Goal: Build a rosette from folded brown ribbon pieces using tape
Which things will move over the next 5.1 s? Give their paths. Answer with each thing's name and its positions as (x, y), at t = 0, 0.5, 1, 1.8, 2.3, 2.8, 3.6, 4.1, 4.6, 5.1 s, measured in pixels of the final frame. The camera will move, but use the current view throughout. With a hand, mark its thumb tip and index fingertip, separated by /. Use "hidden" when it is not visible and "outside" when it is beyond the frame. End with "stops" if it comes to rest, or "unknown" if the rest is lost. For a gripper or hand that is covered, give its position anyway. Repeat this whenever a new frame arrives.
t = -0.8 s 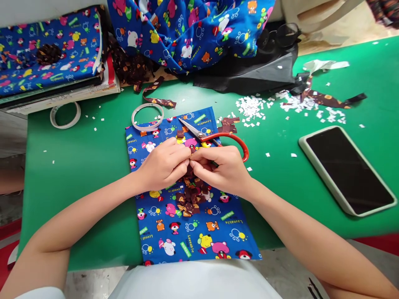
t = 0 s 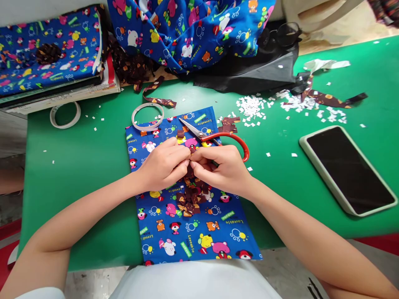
small folded brown ribbon piece: (191, 154) (190, 157) (193, 150) (190, 157) (194, 159) (197, 162) (196, 153) (193, 154) stops
left hand: (188, 160)/(180, 170) (183, 154)/(178, 164) (189, 155)/(186, 164) (188, 155)/(186, 163) (182, 156)/(191, 159) (193, 162)/(194, 161) (194, 162)/(195, 159) (192, 157)/(190, 155) (191, 155)/(188, 153) (192, 153)/(187, 153)
right hand: (193, 162)/(197, 171) (195, 158)/(198, 166) (196, 149)/(192, 151) (191, 156)/(193, 162) (256, 106)/(256, 109) (221, 124)/(221, 131) (199, 150)/(197, 156) (198, 150)/(195, 156) (197, 151)/(196, 157) (195, 153)/(195, 157)

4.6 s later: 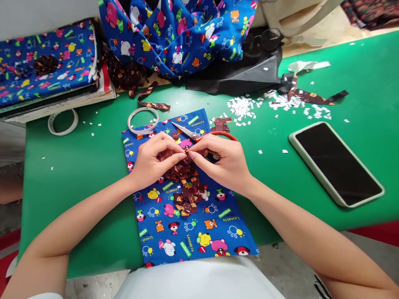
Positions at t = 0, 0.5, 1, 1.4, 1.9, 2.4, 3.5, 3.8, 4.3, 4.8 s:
scissors with red and yellow handles: (196, 138) (196, 138) (196, 138) (196, 138) (196, 138) (196, 138) (200, 141) (200, 139) (205, 134) (202, 135)
thin white tape roll: (143, 120) (143, 120) (143, 120) (143, 120) (143, 120) (144, 119) (153, 117) (152, 117) (152, 113) (151, 110)
small folded brown ribbon piece: (187, 154) (187, 154) (187, 154) (186, 155) (186, 157) (188, 178) hidden hidden hidden hidden
left hand: (186, 156)/(183, 154) (186, 154)/(182, 154) (186, 154)/(181, 155) (188, 156)/(182, 152) (185, 157)/(181, 161) (159, 137)/(159, 130) (161, 134)/(161, 124) (159, 133)/(159, 123) (160, 143)/(163, 121) (169, 140)/(142, 97)
right hand: (191, 152)/(190, 157) (190, 154)/(189, 158) (189, 155)/(187, 159) (185, 159)/(188, 162) (188, 157)/(191, 162) (190, 178)/(196, 184) (205, 148)/(212, 141) (205, 146)/(210, 137) (209, 141)/(212, 135) (207, 142)/(210, 138)

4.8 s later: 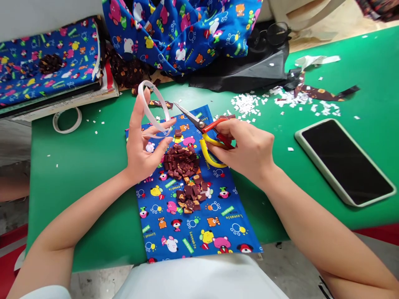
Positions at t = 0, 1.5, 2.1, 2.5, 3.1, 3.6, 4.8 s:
scissors with red and yellow handles: (205, 132) (202, 143) (195, 145) (199, 141) (211, 139) (203, 142) (204, 140)
thin white tape roll: (155, 106) (184, 128) (182, 130) (185, 123) (170, 121) (178, 122) (171, 118)
left hand: (172, 137)/(145, 94) (187, 160)/(172, 112) (176, 145)/(164, 127) (179, 146)/(168, 123) (173, 140)/(166, 124) (167, 136)/(174, 130) (168, 133)/(169, 122)
right hand: (210, 139)/(213, 135) (196, 154)/(204, 141) (198, 154)/(199, 142) (200, 150)/(205, 140) (199, 148)/(219, 135) (198, 151)/(214, 141) (199, 148)/(214, 141)

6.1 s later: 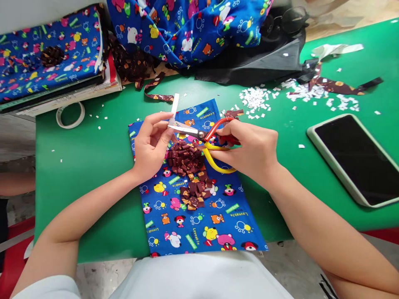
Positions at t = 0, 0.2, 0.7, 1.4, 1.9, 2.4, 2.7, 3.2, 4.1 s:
thin white tape roll: (174, 110) (174, 111) (175, 111) (169, 115) (155, 111) (160, 123) stops
small brown ribbon piece: hidden hidden hidden hidden hidden (225, 115) (226, 111) (154, 86) (151, 75)
left hand: (175, 131)/(178, 117) (175, 131)/(179, 119) (172, 129)/(178, 121) (170, 131)/(171, 130) (167, 126)/(170, 127) (184, 97)/(184, 97) (175, 88)/(170, 89) (150, 74)/(153, 75) (152, 74)/(147, 75)
right hand: (205, 142)/(219, 142) (207, 141)/(221, 143) (208, 141)/(223, 145) (209, 142)/(222, 147) (211, 141)/(220, 136) (233, 113)/(230, 114) (231, 108)/(232, 112) (147, 77)/(146, 72) (154, 81)/(154, 77)

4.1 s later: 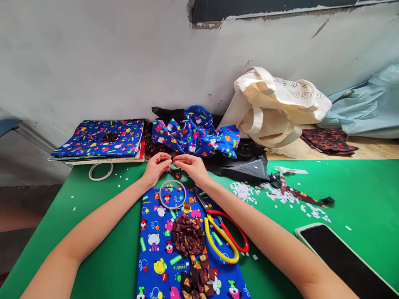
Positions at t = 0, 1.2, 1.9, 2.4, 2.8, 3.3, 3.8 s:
left hand: (174, 161)/(169, 158) (174, 160)/(170, 161) (177, 164)/(173, 162) (174, 165)/(171, 162) (173, 166)/(172, 163) (172, 167)/(172, 165) (173, 167)/(175, 171)
right hand: (174, 164)/(174, 159) (175, 163)/(176, 165) (177, 163)/(176, 165) (176, 165)/(174, 167) (177, 166)/(173, 168) (177, 168)/(174, 170) (177, 168)/(179, 171)

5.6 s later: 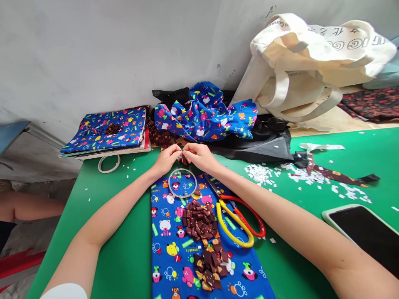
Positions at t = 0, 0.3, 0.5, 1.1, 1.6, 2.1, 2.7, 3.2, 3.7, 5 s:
right hand: (184, 153)/(185, 158) (184, 153)/(185, 158) (184, 153)/(185, 158) (185, 155)/(186, 158) (186, 155)/(186, 159) (187, 147)/(186, 151) (186, 147)/(187, 150) (183, 149)/(183, 153) (182, 149)/(182, 152) (233, 143)/(241, 144)

